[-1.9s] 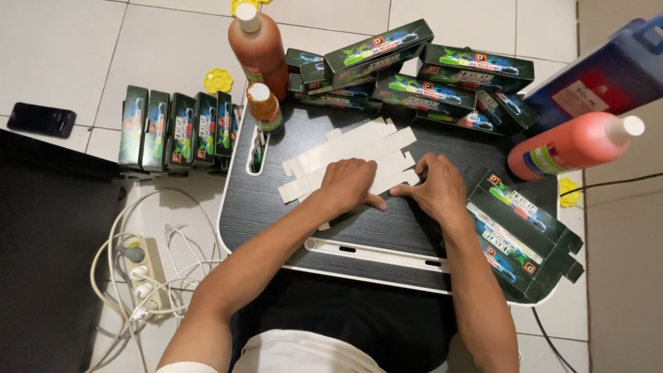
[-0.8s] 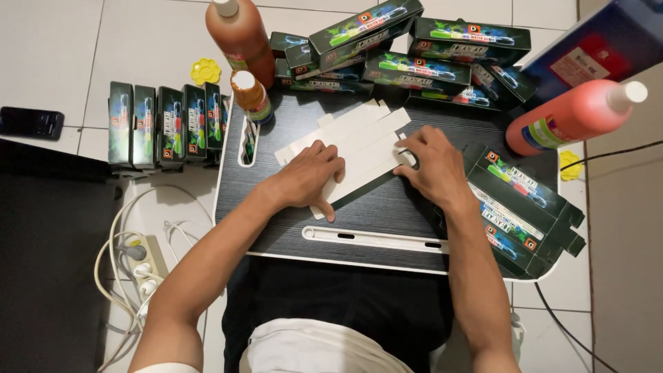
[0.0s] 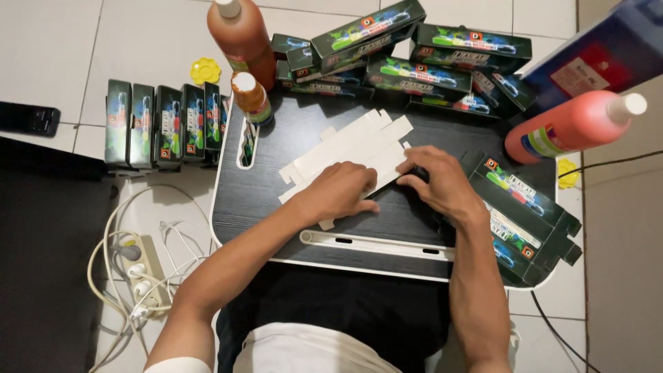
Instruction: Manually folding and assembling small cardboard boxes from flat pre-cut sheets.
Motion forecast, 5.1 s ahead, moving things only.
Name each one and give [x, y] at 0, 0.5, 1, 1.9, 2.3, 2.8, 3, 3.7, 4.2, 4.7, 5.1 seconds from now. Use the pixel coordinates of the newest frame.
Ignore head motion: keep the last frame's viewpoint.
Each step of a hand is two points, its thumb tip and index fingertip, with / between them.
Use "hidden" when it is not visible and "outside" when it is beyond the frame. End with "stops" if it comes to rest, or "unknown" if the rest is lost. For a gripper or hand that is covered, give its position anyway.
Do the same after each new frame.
left hand: [372, 208]/[368, 189] [367, 193]/[361, 182] [360, 183]/[353, 164] [376, 181]/[364, 162] [368, 179]/[371, 164] [368, 184]/[378, 185] [374, 184]/[375, 180] [365, 229]/[355, 195] [371, 191]/[356, 180] [371, 183]/[359, 181] [367, 181]/[352, 158]
right hand: [401, 180]/[401, 177] [383, 165]/[391, 137] [383, 165]/[402, 148] [383, 172]/[397, 151] [390, 166]/[384, 146] [394, 168]/[387, 171] [396, 176]/[384, 167] [409, 169]/[390, 159] [392, 171]/[389, 146] [384, 168]/[397, 146] [387, 169]/[408, 150]

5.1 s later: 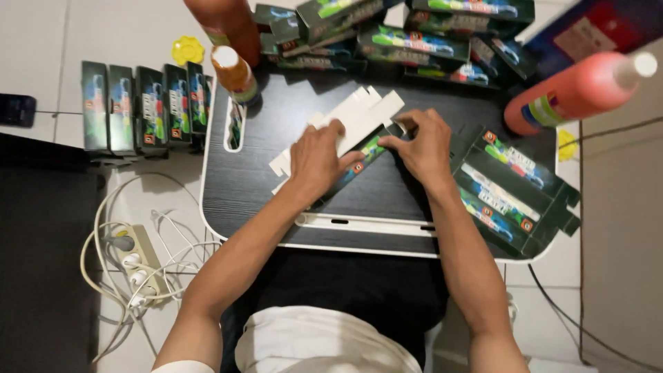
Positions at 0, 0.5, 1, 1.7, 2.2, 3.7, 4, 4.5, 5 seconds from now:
left hand: [358, 157]/[341, 135] [364, 149]/[358, 144] [380, 159]/[355, 145] [335, 194]/[314, 170] [325, 202]/[313, 168] [377, 164]/[350, 127] [353, 184]/[337, 142] [319, 205]/[314, 153] [354, 178]/[343, 163]
right hand: [377, 145]/[398, 123] [379, 146]/[399, 119] [381, 145]/[400, 120] [382, 143]/[402, 117] [390, 138]/[410, 121] [391, 135]/[413, 137] [390, 141]/[413, 139] [390, 135]/[413, 138] [389, 133]/[407, 128]

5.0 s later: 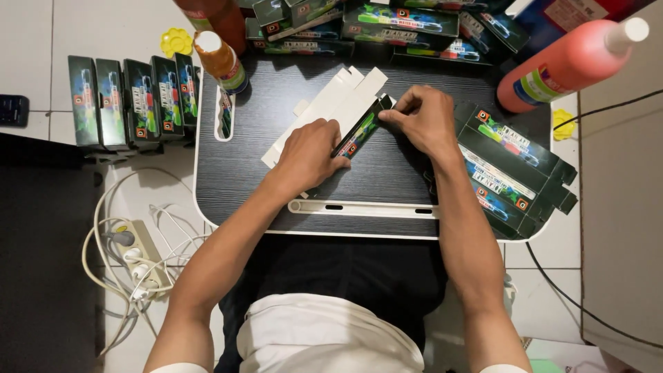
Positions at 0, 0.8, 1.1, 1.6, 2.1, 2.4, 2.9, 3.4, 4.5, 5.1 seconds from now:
flat cardboard box blank, printed dark green with white inside: [330, 131] [321, 133] [343, 140] [345, 140] [345, 146] [343, 148] [339, 151] [339, 150] [344, 149] [345, 147]
left hand: [346, 165]/[334, 149] [312, 136]/[318, 92] [338, 148]/[338, 116] [360, 133]/[341, 108] [368, 130]/[341, 112] [371, 129]/[344, 111] [371, 130]/[342, 111] [352, 162]/[346, 113] [363, 154]/[344, 118] [335, 199]/[345, 120]
right hand: [381, 118]/[399, 112] [356, 117]/[360, 107] [368, 111]/[373, 106] [362, 120]/[375, 107] [366, 116]/[375, 106] [368, 119]/[375, 106] [372, 122]/[376, 110] [372, 123]/[386, 106] [377, 115]/[390, 109] [378, 114]/[390, 107]

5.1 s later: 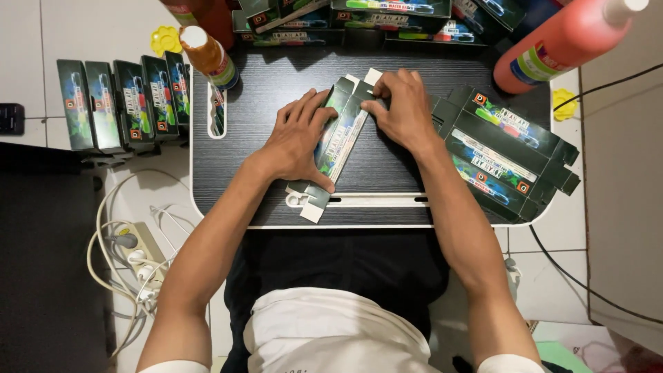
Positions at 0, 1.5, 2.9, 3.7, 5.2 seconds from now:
flat cardboard box blank, printed dark green with white inside: [334, 142] [334, 143] [344, 138] [354, 148] [324, 115]
left hand: [326, 195]/[333, 114] [351, 160]/[335, 114] [363, 140]/[360, 108] [315, 171]/[331, 150] [335, 149]/[315, 130]
right hand: [367, 106]/[378, 98] [361, 108]/[386, 92] [370, 96]/[375, 115] [361, 111]/[357, 88] [341, 148]/[351, 123]

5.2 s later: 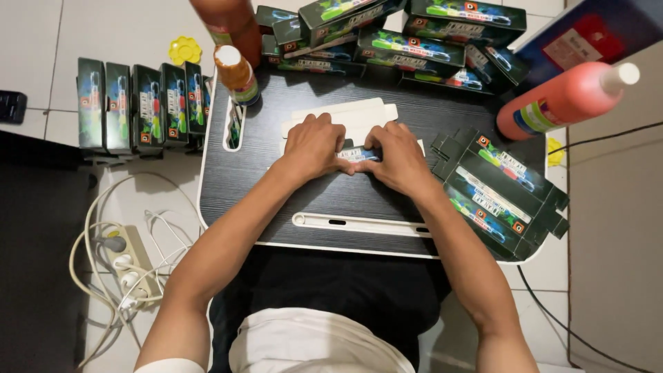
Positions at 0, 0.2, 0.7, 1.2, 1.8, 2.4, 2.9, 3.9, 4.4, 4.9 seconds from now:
left hand: [351, 173]/[333, 153] [351, 172]/[332, 144] [321, 182]/[297, 153] [312, 183]/[285, 156] [352, 170]/[331, 135] [333, 173]/[308, 136] [309, 182]/[292, 146] [357, 155]/[349, 157] [355, 149]/[351, 146] [351, 172]/[348, 138]
right hand: [357, 172]/[369, 150] [363, 170]/[387, 147] [385, 167]/[407, 144] [388, 167]/[411, 142] [385, 165]/[403, 141] [379, 163]/[400, 133] [388, 166]/[400, 130] [385, 155]/[385, 151] [385, 148]/[384, 137] [384, 150]/[385, 139]

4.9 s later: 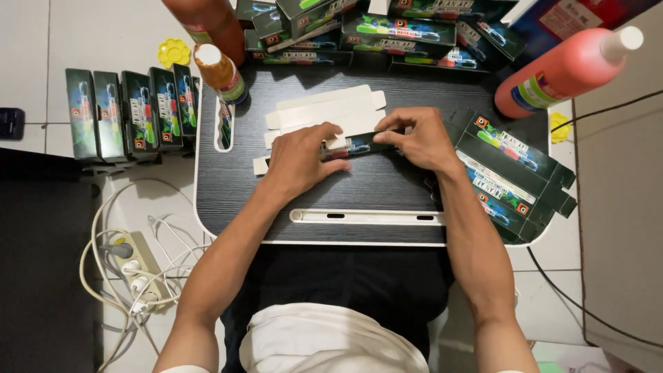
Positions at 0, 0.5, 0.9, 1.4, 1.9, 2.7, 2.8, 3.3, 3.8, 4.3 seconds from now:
flat cardboard box blank, printed dark green with white inside: [326, 130] [337, 131] [349, 125] [365, 126] [355, 171] [365, 171] stops
left hand: [343, 166]/[337, 132] [327, 126]/[326, 127] [323, 123]/[317, 123] [416, 198]/[396, 143] [338, 118]/[339, 103] [337, 129]/[335, 120] [335, 127]/[335, 118] [331, 112]/[327, 98] [336, 117]/[331, 125] [334, 116]/[334, 113]
right hand: [376, 141]/[376, 129] [377, 143]/[391, 111] [387, 123]/[401, 94] [461, 141]/[409, 100] [385, 134]/[385, 126] [358, 136]/[365, 116] [353, 146]/[361, 124] [353, 144]/[363, 121] stops

